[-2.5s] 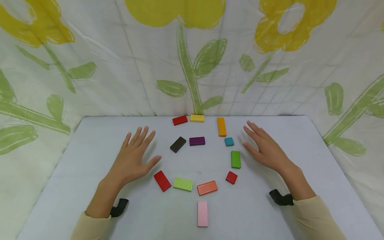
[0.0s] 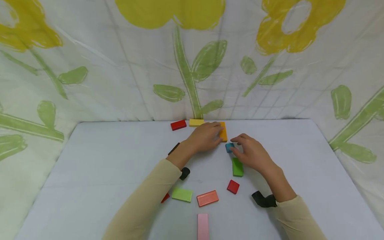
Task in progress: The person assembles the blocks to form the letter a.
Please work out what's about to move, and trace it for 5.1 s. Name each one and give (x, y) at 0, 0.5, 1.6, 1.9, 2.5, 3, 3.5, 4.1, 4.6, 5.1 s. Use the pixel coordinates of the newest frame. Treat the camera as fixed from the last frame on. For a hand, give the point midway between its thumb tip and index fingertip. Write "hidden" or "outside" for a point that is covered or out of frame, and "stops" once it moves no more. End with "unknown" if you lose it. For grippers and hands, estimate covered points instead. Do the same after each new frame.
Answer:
small teal square block: (230, 147) (230, 148) (230, 151) (227, 149) (221, 150) (222, 157) (228, 153) (226, 151) stops
right hand: (229, 146) (228, 147) (227, 153) (227, 150) (220, 154) (219, 159) (225, 155) (224, 152) stops

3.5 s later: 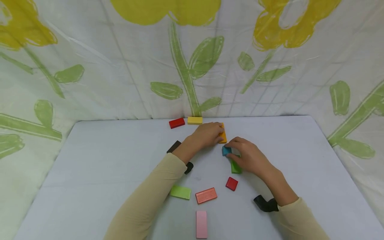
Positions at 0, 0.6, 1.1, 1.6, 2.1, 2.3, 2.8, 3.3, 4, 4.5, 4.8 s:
left hand: (219, 139) (219, 138) (218, 138) (218, 138) (218, 138) (218, 138) (218, 138) (218, 135) (213, 133) (198, 141) (191, 145)
right hand: (224, 153) (222, 150) (221, 150) (221, 150) (221, 149) (221, 149) (222, 147) (221, 144) stops

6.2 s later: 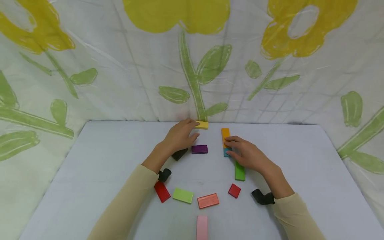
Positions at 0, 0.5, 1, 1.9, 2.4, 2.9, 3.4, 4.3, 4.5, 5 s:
yellow rectangular block: (202, 125) (202, 125) (203, 125) (204, 127) (203, 131) (205, 130) (211, 132) (216, 130) stops
left hand: (196, 130) (198, 127) (201, 127) (203, 128) (201, 131) (204, 131) (211, 131) (215, 130) stops

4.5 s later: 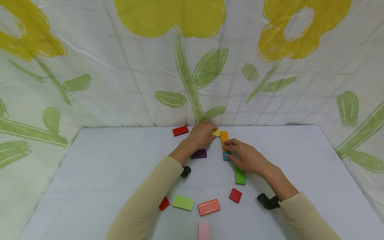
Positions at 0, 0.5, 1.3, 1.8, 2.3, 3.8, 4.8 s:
red rectangular block: (181, 131) (181, 131) (181, 131) (181, 131) hidden (188, 132) (198, 134)
left hand: (214, 133) (215, 133) (215, 134) (214, 133) (194, 131) (189, 131) (199, 134)

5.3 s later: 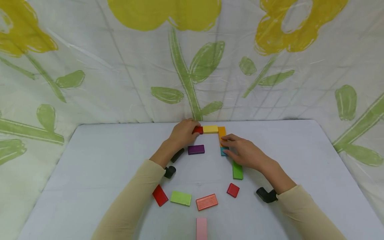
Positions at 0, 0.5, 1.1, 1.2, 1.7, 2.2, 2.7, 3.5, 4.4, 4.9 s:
left hand: (197, 130) (198, 130) (198, 130) (198, 130) (198, 130) (193, 131) (191, 134) (197, 151) (212, 168) (211, 172)

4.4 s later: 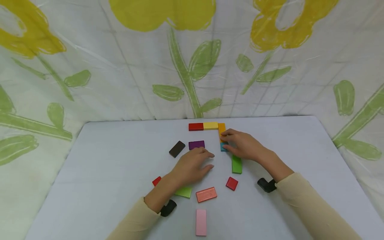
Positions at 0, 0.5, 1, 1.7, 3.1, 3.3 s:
light green rectangular block: (184, 192) (184, 192) (184, 192) (183, 191) (210, 166) (213, 163)
left hand: (211, 163) (210, 166) (196, 176) (185, 192) (212, 166) (215, 163)

